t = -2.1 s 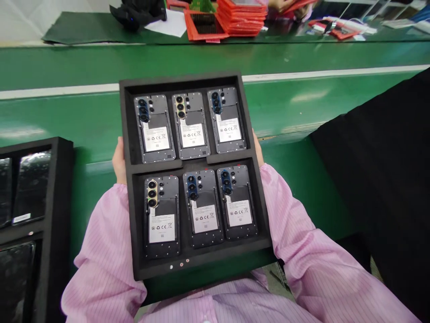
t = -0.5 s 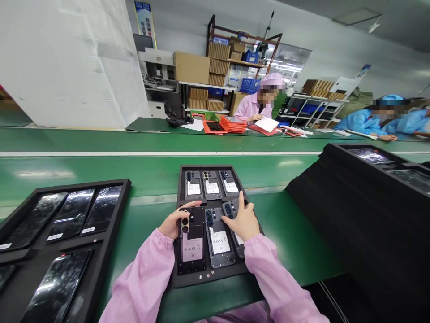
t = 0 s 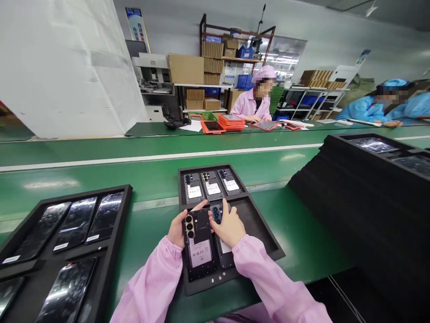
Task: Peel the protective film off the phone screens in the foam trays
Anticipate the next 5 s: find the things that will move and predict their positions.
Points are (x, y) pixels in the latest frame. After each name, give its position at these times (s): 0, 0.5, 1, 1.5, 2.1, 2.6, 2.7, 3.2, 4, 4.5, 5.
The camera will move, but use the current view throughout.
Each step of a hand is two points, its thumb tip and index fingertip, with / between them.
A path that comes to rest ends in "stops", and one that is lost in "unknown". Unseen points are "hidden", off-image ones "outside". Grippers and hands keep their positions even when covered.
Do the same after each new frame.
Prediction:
phone with gold camera rings: (200, 243) (200, 239) (207, 243) (209, 244) (204, 245) (201, 242) stops
phone with blue camera rings: (224, 246) (221, 237) (226, 239) (220, 241) (209, 234) (201, 219) (199, 217) (198, 217) (209, 223) (208, 224) (205, 224)
phone with blue camera rings: (226, 230) (223, 233) (227, 237) (221, 240) (216, 242) (213, 238) stops
left hand: (190, 210)/(206, 201) (192, 207)/(191, 197) (211, 211)/(202, 198) (216, 211)/(209, 200) (209, 210)/(210, 202) (200, 222)/(204, 204) (201, 222)/(204, 204) (201, 223)/(204, 205) (204, 222)/(200, 209) (207, 232)/(203, 207) (206, 236)/(203, 205)
right hand: (212, 219)/(225, 201) (212, 232)/(220, 207) (215, 231)/(219, 203) (209, 238)/(212, 206) (202, 242)/(208, 198) (207, 217)/(199, 202) (208, 218)/(199, 202) (206, 217)/(198, 204) (206, 235)/(198, 205) (207, 232)/(199, 204) (208, 236)/(200, 204)

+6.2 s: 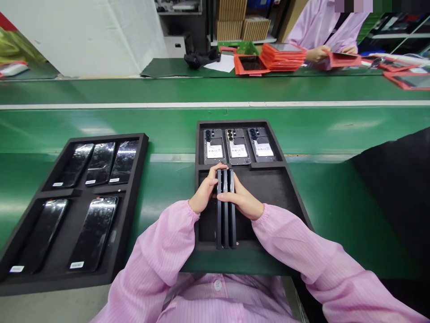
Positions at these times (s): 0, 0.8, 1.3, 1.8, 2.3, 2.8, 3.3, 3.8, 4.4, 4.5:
phone with gold camera rings: (220, 209) (248, 228) (225, 211) (235, 229) (235, 226) (238, 230) (235, 226) (238, 234) stops
phone with blue camera rings: (226, 209) (256, 226) (231, 210) (242, 228) (242, 226) (245, 230) (243, 226) (245, 234) stops
phone with blue camera rings: (232, 209) (265, 226) (238, 210) (250, 228) (249, 226) (253, 229) (250, 225) (252, 233) stops
left hand: (217, 179)/(226, 168) (266, 259)/(307, 259) (250, 240)/(227, 173) (262, 286)/(222, 181) (267, 280)/(247, 191) (269, 278)/(247, 191) (266, 277)/(243, 191) (266, 283)/(250, 198) (265, 288)/(250, 201) (264, 284)/(248, 199)

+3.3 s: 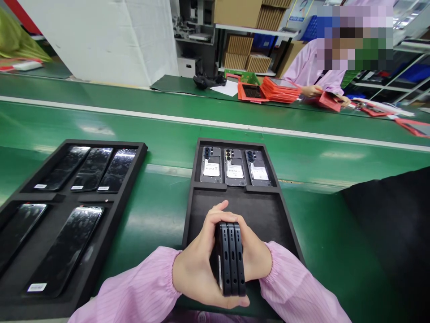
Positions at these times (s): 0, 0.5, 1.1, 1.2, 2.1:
phone with gold camera rings: (224, 258) (227, 269) stops
phone with blue camera rings: (232, 259) (234, 270) stops
phone with blue camera rings: (240, 259) (242, 270) stops
left hand: outside/(235, 220) outside/(242, 231) stops
right hand: (219, 302)/(218, 221) (217, 280)/(219, 223) (215, 296)/(221, 226) (215, 296)/(222, 224) (216, 282)/(221, 227)

